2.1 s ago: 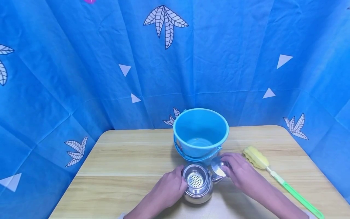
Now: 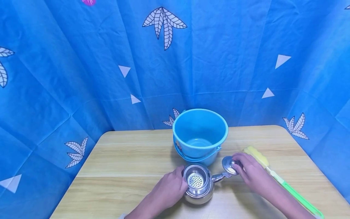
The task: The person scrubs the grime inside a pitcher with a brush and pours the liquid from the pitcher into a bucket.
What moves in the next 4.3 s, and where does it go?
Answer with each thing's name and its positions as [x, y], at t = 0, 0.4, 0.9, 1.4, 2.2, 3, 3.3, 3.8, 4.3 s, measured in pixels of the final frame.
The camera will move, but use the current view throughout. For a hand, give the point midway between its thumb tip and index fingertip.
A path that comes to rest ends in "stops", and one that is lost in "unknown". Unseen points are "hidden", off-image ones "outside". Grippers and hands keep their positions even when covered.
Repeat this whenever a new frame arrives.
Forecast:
round steel teapot lid: [231, 165] [233, 166] [232, 170] [232, 175] [231, 175] [231, 172] stops
right hand: [232, 163] [233, 163] [232, 168] [231, 173] [231, 174] [230, 171] stops

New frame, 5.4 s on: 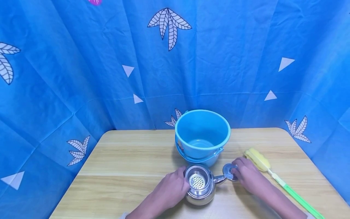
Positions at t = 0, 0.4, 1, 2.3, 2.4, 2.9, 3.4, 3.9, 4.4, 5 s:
right hand: [231, 168] [230, 162] [227, 159] [212, 164] [210, 164] [207, 167] [204, 170] [203, 172] stops

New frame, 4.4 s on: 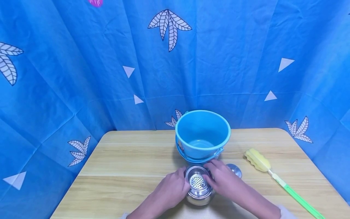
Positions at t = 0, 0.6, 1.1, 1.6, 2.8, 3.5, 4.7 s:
right hand: [202, 172] [201, 172] [202, 173] [203, 174] [201, 169] [202, 167] [204, 165]

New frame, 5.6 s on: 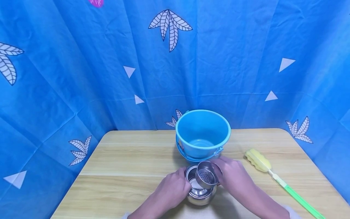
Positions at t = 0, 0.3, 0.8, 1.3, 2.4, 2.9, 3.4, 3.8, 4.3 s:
perforated steel tea strainer: [207, 175] [211, 175] [219, 177] [226, 178] [238, 180] [241, 180] [245, 181] [247, 182] [248, 186]
right hand: [211, 165] [215, 166] [222, 167] [229, 169] [241, 172] [244, 171] [248, 173] [251, 174] [251, 178]

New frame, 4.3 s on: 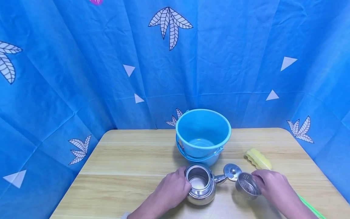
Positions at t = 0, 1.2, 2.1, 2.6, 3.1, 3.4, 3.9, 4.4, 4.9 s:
perforated steel tea strainer: [248, 186] [250, 193] stops
right hand: [252, 178] [250, 185] [251, 186] [251, 187] [251, 186] [251, 186] [251, 186] [253, 184] [256, 180]

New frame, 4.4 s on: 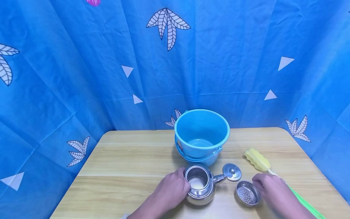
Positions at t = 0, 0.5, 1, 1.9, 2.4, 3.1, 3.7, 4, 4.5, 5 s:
right hand: [252, 184] [255, 179] [257, 177] [265, 177] [271, 178] [277, 181] [278, 184] [279, 186] [282, 187] [282, 184]

